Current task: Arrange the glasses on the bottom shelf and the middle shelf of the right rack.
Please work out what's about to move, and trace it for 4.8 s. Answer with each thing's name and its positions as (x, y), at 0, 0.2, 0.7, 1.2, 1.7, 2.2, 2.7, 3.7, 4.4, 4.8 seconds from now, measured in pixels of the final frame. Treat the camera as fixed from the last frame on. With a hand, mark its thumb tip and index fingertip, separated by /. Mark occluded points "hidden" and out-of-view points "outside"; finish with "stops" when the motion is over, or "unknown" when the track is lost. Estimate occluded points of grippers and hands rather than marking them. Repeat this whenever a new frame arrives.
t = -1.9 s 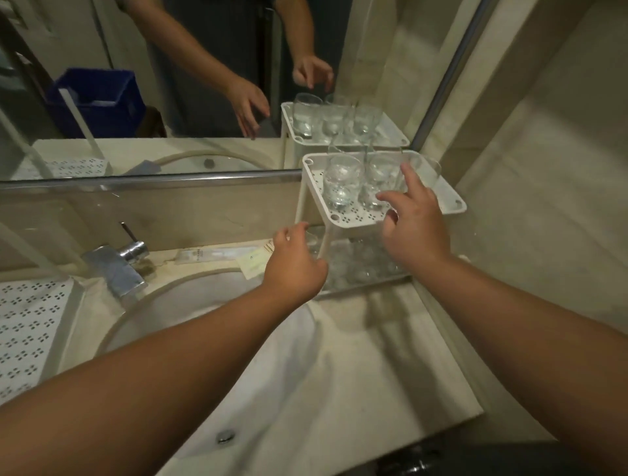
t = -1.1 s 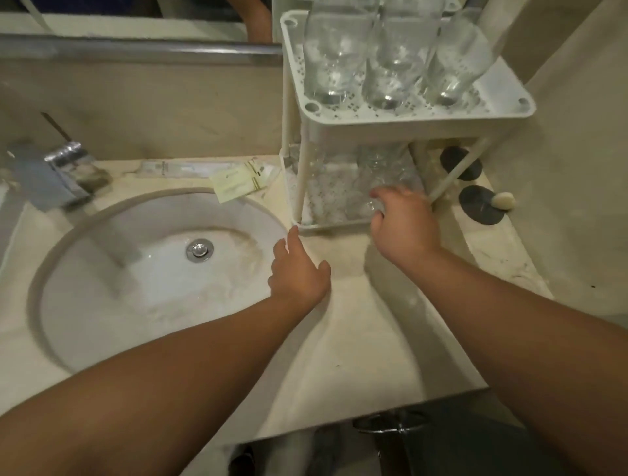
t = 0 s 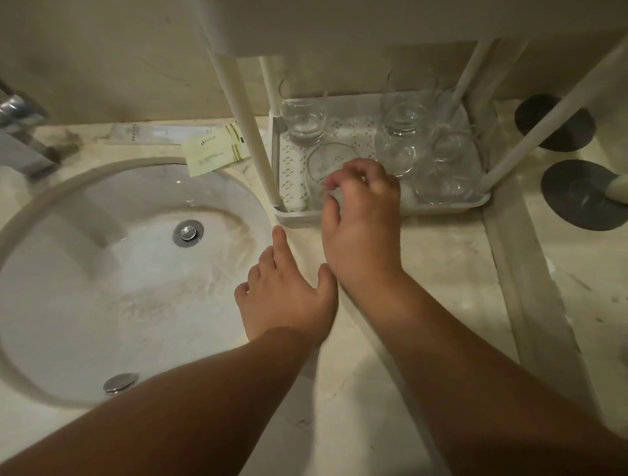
clear drinking glass: (332, 177) (317, 177) (305, 178) stops
clear drinking glass: (397, 149) (397, 149) (397, 149) (397, 133) (342, 136) (323, 129) stops
greenish clear drinking glass: (406, 103) (406, 103) (406, 103) (406, 103) (406, 103) (398, 100) (391, 119) (364, 172) stops
clear drinking glass: (444, 177) (444, 177) (444, 177) (444, 177) (444, 177) hidden hidden hidden (421, 160) (398, 136)
right hand: (334, 194)/(329, 185) (317, 204)/(315, 186) (318, 197)/(313, 166) (363, 164)/(377, 137) (346, 161)/(326, 133) (396, 115)/(379, 76) (398, 117)/(389, 103) (364, 176)/(354, 166) (419, 152)/(400, 137) (395, 129)/(379, 118)

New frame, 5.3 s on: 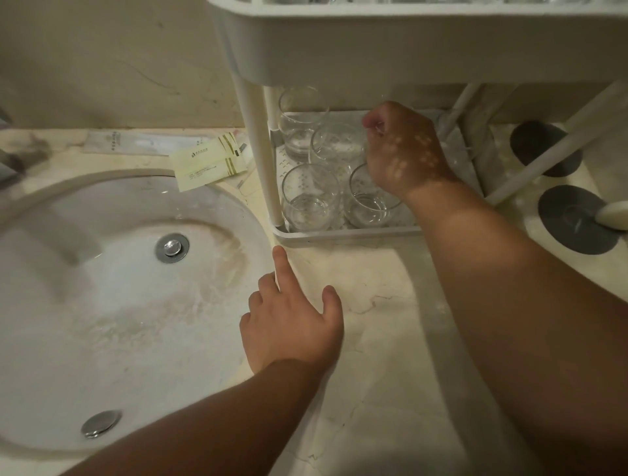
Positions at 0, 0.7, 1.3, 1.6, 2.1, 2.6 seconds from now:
clear drinking glass: (379, 133) (368, 119) (378, 118) stops
clear drinking glass: hidden hidden (428, 134) (428, 158) (427, 181) (426, 193)
right hand: (378, 133)/(366, 116) (362, 134)/(341, 114) (412, 115)/(406, 100) (437, 149)/(434, 122) (444, 180)/(419, 153) (432, 204)/(416, 169)

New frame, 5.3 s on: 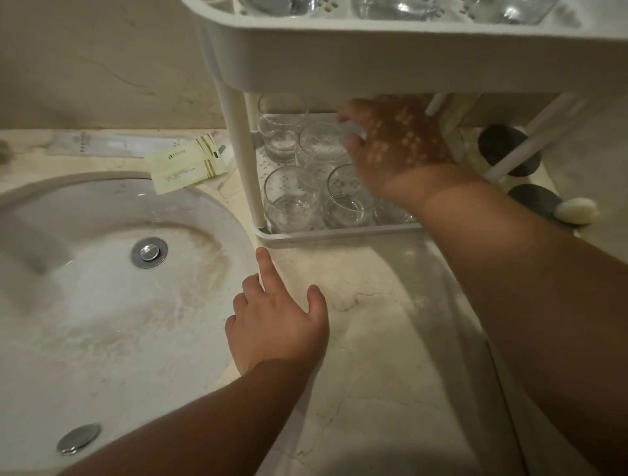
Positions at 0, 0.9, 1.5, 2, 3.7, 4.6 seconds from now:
clear drinking glass: (357, 121) (357, 121) (357, 121) (357, 121) (398, 141) (399, 144)
clear drinking glass: (394, 208) (394, 208) (394, 208) (394, 208) (394, 208) (404, 194)
clear drinking glass: (283, 128) (283, 128) (281, 126) (285, 144) (291, 150) (291, 150)
right hand: (348, 123)/(336, 113) (356, 128)/(376, 138) (297, 134)/(282, 123) (301, 137)/(298, 140) (406, 138)/(409, 114) (416, 179)/(416, 159)

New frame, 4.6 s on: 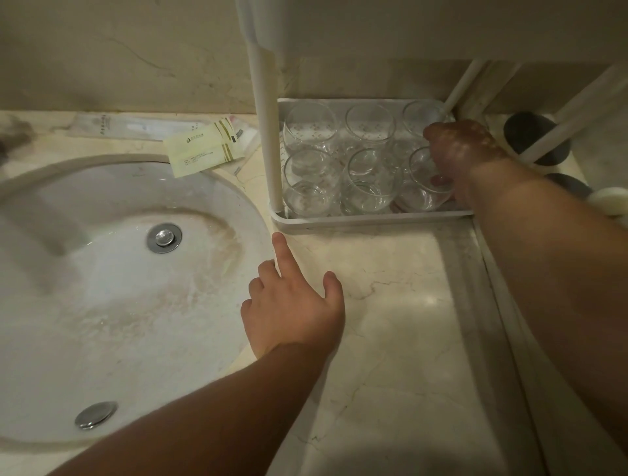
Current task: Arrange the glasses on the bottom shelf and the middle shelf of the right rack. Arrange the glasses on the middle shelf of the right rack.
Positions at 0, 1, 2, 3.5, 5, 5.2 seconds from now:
left hand: (326, 271)/(274, 233) (318, 277)/(274, 233) (27, 6)/outside outside outside outside
right hand: (437, 166)/(438, 146) (443, 210)/(475, 183) unknown

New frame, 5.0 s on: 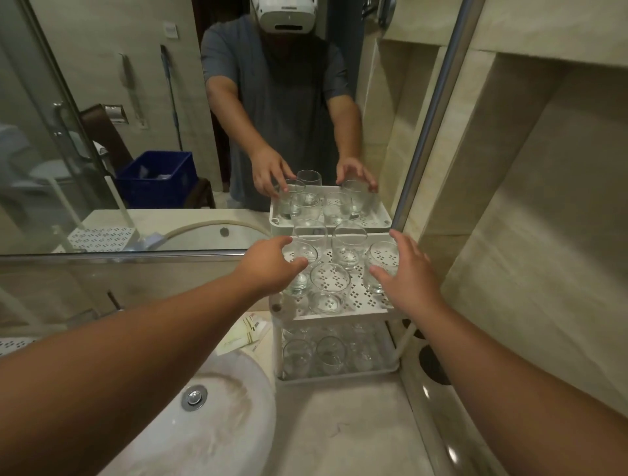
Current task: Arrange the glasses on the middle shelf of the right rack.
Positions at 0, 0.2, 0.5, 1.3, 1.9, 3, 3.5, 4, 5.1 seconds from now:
clear glass tumbler: (298, 267) (299, 267) (300, 266) (301, 273) (301, 273) (335, 266) (337, 257) (337, 236) (332, 267)
clear glass tumbler: (383, 267) (384, 268) (397, 279) (379, 269) stops
clear glass tumbler: (310, 240) (310, 240) (310, 240) (312, 245) (313, 244) (352, 239) (348, 234) (335, 249) (300, 242)
clear glass tumbler: (348, 244) (348, 244) (348, 244) (342, 245) (352, 242) (370, 241) (357, 240) stops
left hand: (306, 256)/(288, 233) (307, 257)/(289, 233) (307, 258)/(292, 234) (309, 233)/(305, 227) (295, 252)/(307, 223) (336, 236)/(333, 232) (347, 254)/(332, 243) (348, 261)/(338, 251) (300, 246)/(293, 240)
right hand: (371, 264)/(392, 230) (373, 265)/(397, 229) (387, 273)/(409, 235) (342, 247)/(344, 217) (346, 242)/(354, 215) (375, 249)/(377, 217) (356, 233)/(355, 238) (340, 218)/(340, 221) (326, 237)/(328, 243)

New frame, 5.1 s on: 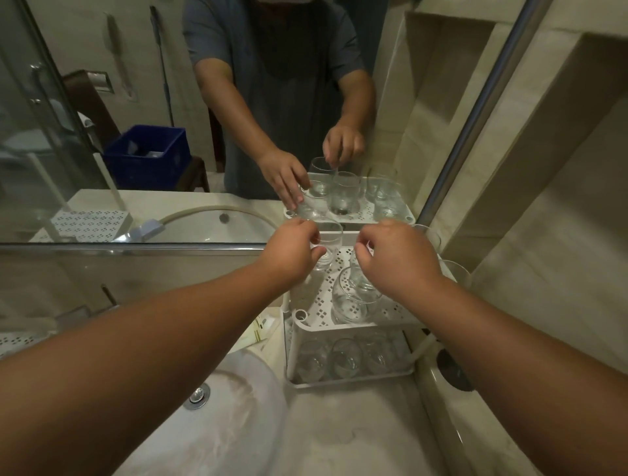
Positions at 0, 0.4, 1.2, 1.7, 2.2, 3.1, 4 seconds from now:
clear glass tumbler: (366, 273) (373, 265) (373, 265) (373, 265) (376, 265) (373, 260) (377, 262)
clear glass tumbler: (352, 297) (354, 295) (334, 296) (331, 304) stops
clear glass tumbler: (452, 277) (452, 277) (452, 277) (440, 294) (438, 295) (438, 295) (432, 292)
left hand: (324, 245)/(316, 238) (318, 243)/(311, 236) (343, 235)/(340, 209) (369, 285)/(362, 266) (382, 274)/(377, 223) (372, 267)/(377, 228) (325, 253)/(329, 213)
right hand: (359, 239)/(359, 245) (371, 274)/(362, 253) (360, 263)/(356, 256) (427, 289)/(430, 253) (431, 243)/(426, 244) (416, 238)/(425, 221) (421, 282)/(424, 261)

